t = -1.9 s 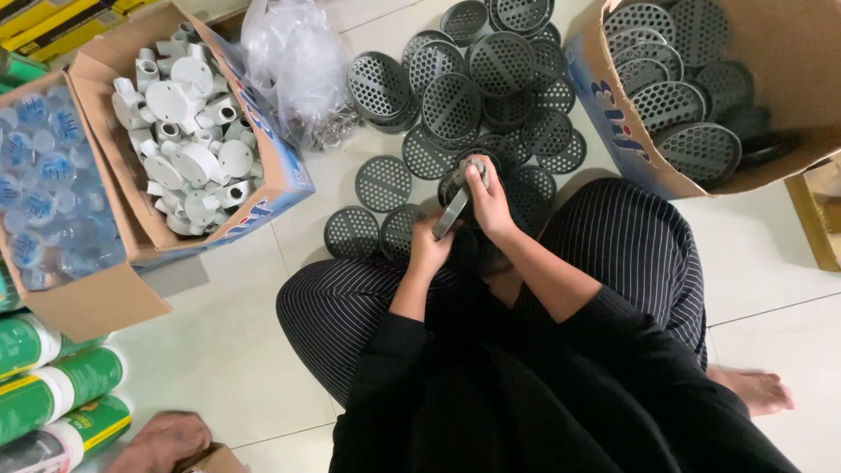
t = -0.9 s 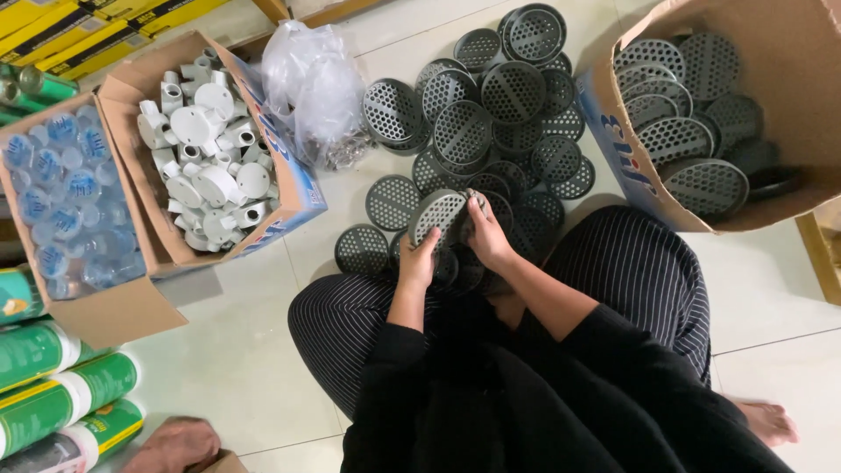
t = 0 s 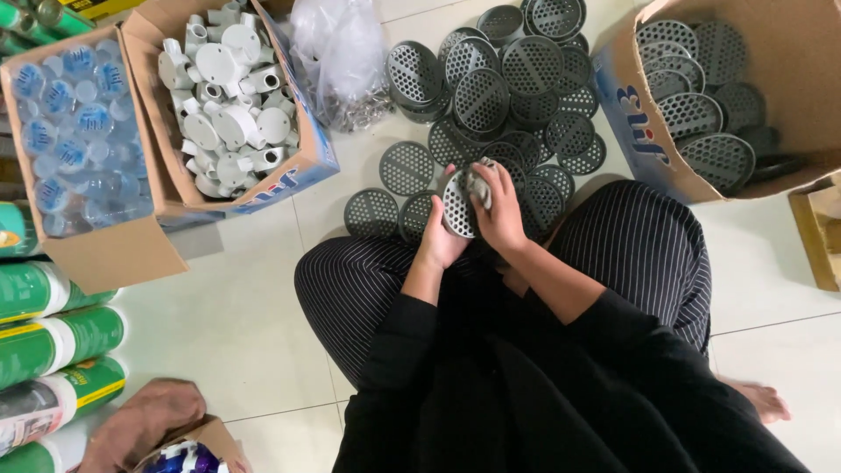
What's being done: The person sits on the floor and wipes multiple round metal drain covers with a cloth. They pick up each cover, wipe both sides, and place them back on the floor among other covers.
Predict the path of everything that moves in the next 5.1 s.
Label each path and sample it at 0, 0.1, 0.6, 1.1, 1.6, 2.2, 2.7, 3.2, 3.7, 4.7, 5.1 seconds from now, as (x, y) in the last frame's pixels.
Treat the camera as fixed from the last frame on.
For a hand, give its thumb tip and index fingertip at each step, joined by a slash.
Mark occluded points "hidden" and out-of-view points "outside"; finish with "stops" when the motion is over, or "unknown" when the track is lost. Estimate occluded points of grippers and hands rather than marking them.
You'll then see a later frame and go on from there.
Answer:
grey wiping cloth: (480, 185) (468, 187) (476, 170) (458, 174) (444, 192) (438, 200) (431, 217) (497, 168) (440, 221) (469, 179) (460, 212)
round perforated grey drain cover: (457, 205) (450, 205) (456, 204) (446, 200) (444, 185) (456, 188) (454, 187) (462, 200) (451, 188) (462, 202) (445, 197)
left hand: (431, 193)/(448, 165) (421, 192)/(440, 167) (429, 189)/(446, 168) (414, 187)/(432, 162) (393, 176)/(424, 158) (411, 177)/(441, 155) (409, 175)/(442, 160) (416, 182)/(446, 166) (411, 178)/(436, 152) (434, 187)/(453, 158) (419, 200)/(422, 163)
right hand: (472, 198)/(475, 167) (460, 208)/(462, 176) (472, 188)/(475, 155) (450, 197)/(444, 175) (439, 211)/(428, 194) (444, 211)/(428, 202) (434, 228)/(418, 217) (478, 171)/(479, 152) (439, 238)/(429, 208) (459, 189)/(453, 185) (459, 209)/(466, 206)

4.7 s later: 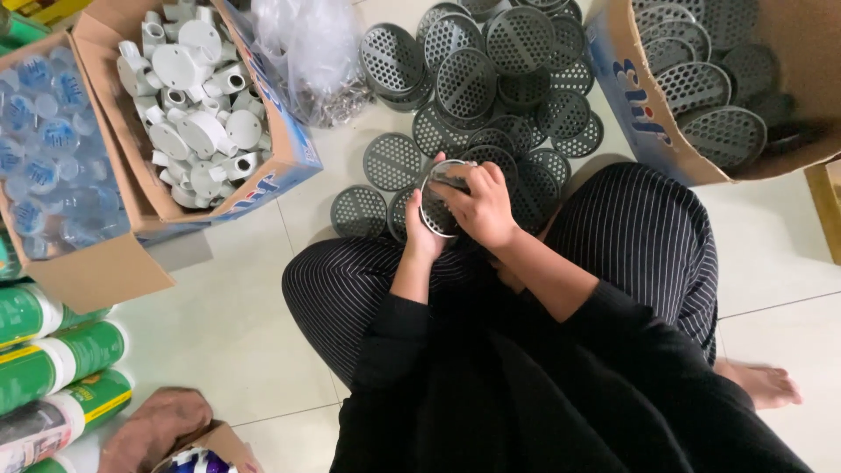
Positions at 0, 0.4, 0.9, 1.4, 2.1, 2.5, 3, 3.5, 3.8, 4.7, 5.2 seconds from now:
grey wiping cloth: (451, 177) (445, 210) (450, 175) (452, 191) (446, 194) (446, 197) (446, 210) (508, 190) (648, 130) (492, 154) (481, 176)
round perforated grey drain cover: (447, 198) (429, 194) (441, 194) (433, 190) (440, 194) (435, 192) (431, 189) (483, 188) (687, 68) (776, 93) (776, 93)
round perforated grey drain cover: hidden hidden hidden hidden hidden hidden hidden hidden hidden (464, 214) (443, 186)
round perforated grey drain cover: (392, 162) (392, 162) (392, 162) (392, 162) (392, 162) (392, 162) (392, 162) (392, 162) (394, 159) (380, 132) (380, 132)
round perforated grey drain cover: (357, 212) (357, 212) (357, 212) (357, 212) (357, 212) (357, 212) (357, 212) (357, 212) (357, 212) (417, 176) (412, 179)
left hand: (416, 186)/(435, 152) (400, 201)/(403, 159) (411, 193)/(430, 152) (394, 193)/(413, 152) (406, 195)/(426, 155) (394, 192)/(416, 154) (375, 186)/(404, 158) (425, 177)/(429, 156) (427, 179)/(391, 174) (454, 184)/(457, 175) (417, 168)/(415, 161)
right hand: (441, 189)/(434, 185) (444, 206)/(452, 202) (455, 191)/(439, 168) (457, 213)/(448, 200) (451, 207)/(434, 187) (447, 213)/(446, 205) (449, 207)/(444, 204) (504, 163)/(504, 157) (673, 101)/(657, 131) (513, 126)/(502, 125) (489, 160)/(486, 154)

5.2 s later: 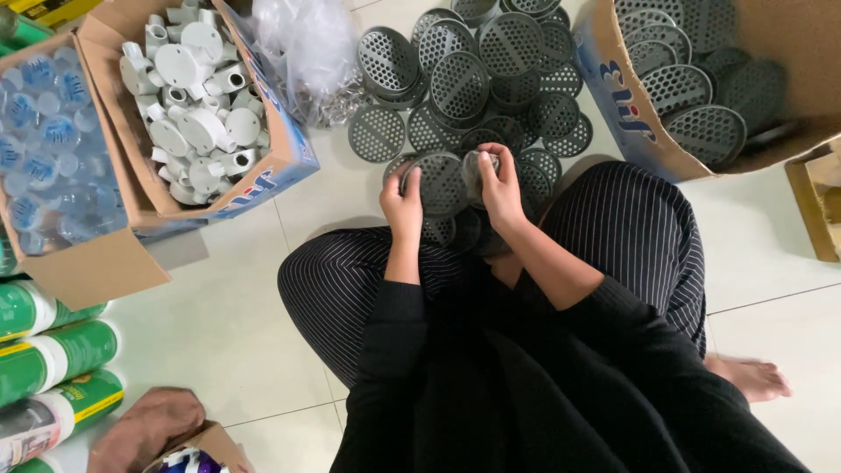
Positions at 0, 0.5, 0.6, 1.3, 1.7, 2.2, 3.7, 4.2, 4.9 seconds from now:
grey wiping cloth: (474, 173) (466, 173) (463, 194) (469, 189) (457, 212) (482, 178) (469, 177) (464, 181) (455, 194)
round perforated grey drain cover: (438, 184) (446, 200) (423, 187) (445, 197) (436, 198) (443, 188) (444, 207) (438, 199) (448, 205)
left hand: (412, 166)/(410, 160) (441, 191)/(431, 186) (410, 174)/(406, 180) (443, 185)/(428, 190) (413, 185)/(404, 186) (440, 203)/(422, 175) (417, 204)/(440, 171) (415, 180)/(419, 174) (463, 203)/(462, 200)
right hand: (482, 158)/(479, 152) (452, 173)/(454, 167) (461, 169)/(457, 169) (472, 155)/(460, 163) (468, 170)/(440, 186) (480, 160)/(476, 158) (493, 172)/(475, 164) (462, 186)/(465, 167) (452, 195)/(449, 181)

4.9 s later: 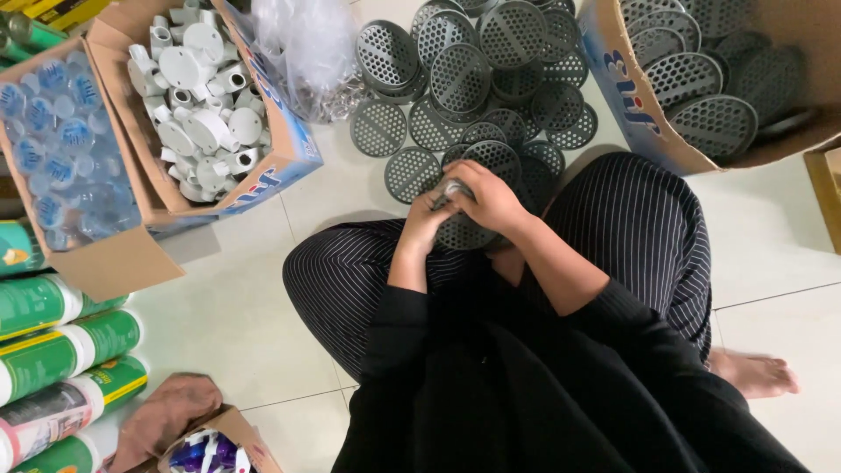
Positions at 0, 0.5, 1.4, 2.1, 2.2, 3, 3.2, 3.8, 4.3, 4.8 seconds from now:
grey wiping cloth: (453, 191) (418, 205) (431, 171) (422, 215) (423, 215) (450, 193) (436, 212) (449, 217) (450, 184) (450, 185)
round perforated grey drain cover: (447, 201) (438, 176) (436, 175) (423, 188) (426, 187) (450, 205) (441, 197) stops
left hand: (461, 199)/(461, 196) (406, 181)/(433, 174) (399, 174)/(423, 159) (373, 167)/(418, 157) (379, 171)/(419, 153) (424, 178)/(458, 174) (407, 175)/(447, 168) (403, 196)/(417, 157) (400, 196)/(428, 154) (397, 197)/(426, 155)
right hand: (450, 192)/(447, 178) (443, 198)/(421, 173) (445, 183)/(432, 151) (418, 224)/(408, 204) (419, 223)/(409, 205) (451, 194)/(444, 186) (435, 214)/(423, 214) (453, 215)/(452, 205) (451, 184)/(446, 171) (452, 187)/(447, 176)

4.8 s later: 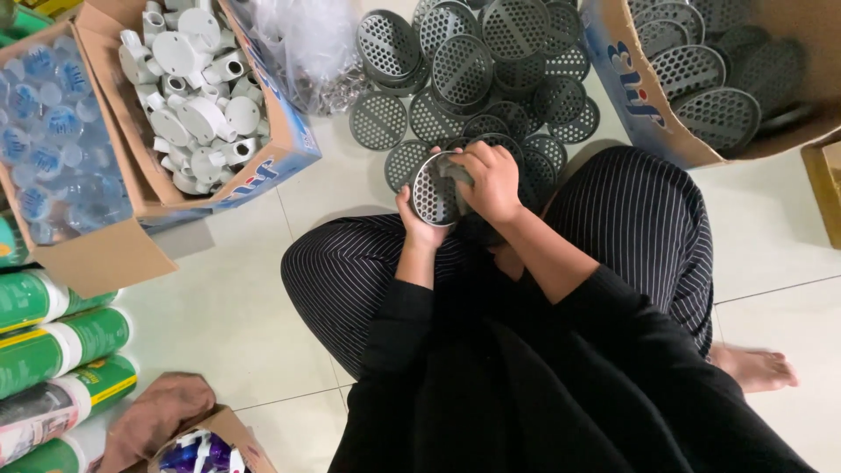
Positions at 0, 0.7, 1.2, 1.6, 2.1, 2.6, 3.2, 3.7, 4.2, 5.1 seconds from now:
grey wiping cloth: (455, 176) (454, 174) (455, 196) (458, 165) (459, 234) (488, 169) (480, 133) (643, 107) (553, 112) (492, 173)
round perforated grey drain cover: (440, 188) (442, 187) (435, 181) (442, 184) (446, 179) (440, 179) (445, 168) (713, 63) (709, 98) (709, 98)
round perforated grey drain cover: (497, 158) (497, 158) (497, 158) (497, 158) (497, 158) (497, 158) (497, 158) (497, 158) (502, 163) (471, 181)
left hand: (401, 186)/(431, 145) (405, 186)/(432, 145) (408, 183)/(431, 140) (415, 187)/(437, 144) (423, 190)/(435, 147) (416, 181)/(434, 142) (403, 163)/(423, 151) (491, 191)/(481, 162) (493, 193)/(477, 184) (454, 189)/(447, 198)
right hand: (456, 177)/(451, 166) (457, 171)/(456, 172) (458, 198)/(455, 186) (459, 168)/(460, 165) (439, 201)/(443, 213) (476, 135)/(472, 146) (464, 149)/(471, 140) (695, 82)/(673, 66) (579, 87)/(547, 84) (484, 134)/(472, 143)

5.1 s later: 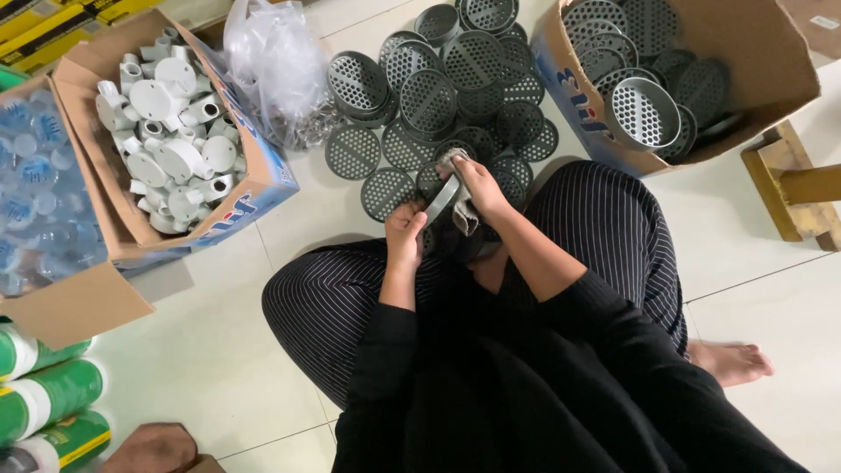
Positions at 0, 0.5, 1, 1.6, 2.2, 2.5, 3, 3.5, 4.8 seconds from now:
grey wiping cloth: (460, 194) (448, 189) (430, 193) (449, 204) (436, 189) (444, 192) (438, 188) (451, 198) (435, 181)
round perforated grey drain cover: (440, 202) (423, 204) (421, 209) (413, 198) (422, 205) (419, 208) (424, 209) (417, 206) (421, 214)
left hand: (426, 212)/(420, 221) (400, 208)/(405, 204) (404, 200)/(414, 212) (382, 198)/(394, 191) (401, 194)/(416, 192) (397, 191)/(403, 188) (397, 195)/(408, 221) (390, 195)/(404, 193) (394, 197)/(435, 189)
right hand: (449, 158)/(440, 168) (440, 171)/(439, 178) (421, 198)/(425, 194) (440, 164)/(428, 172) (425, 194)/(426, 186) (435, 182)/(432, 179) (433, 187)/(435, 187) (438, 170)/(430, 177) (431, 180)/(430, 169)

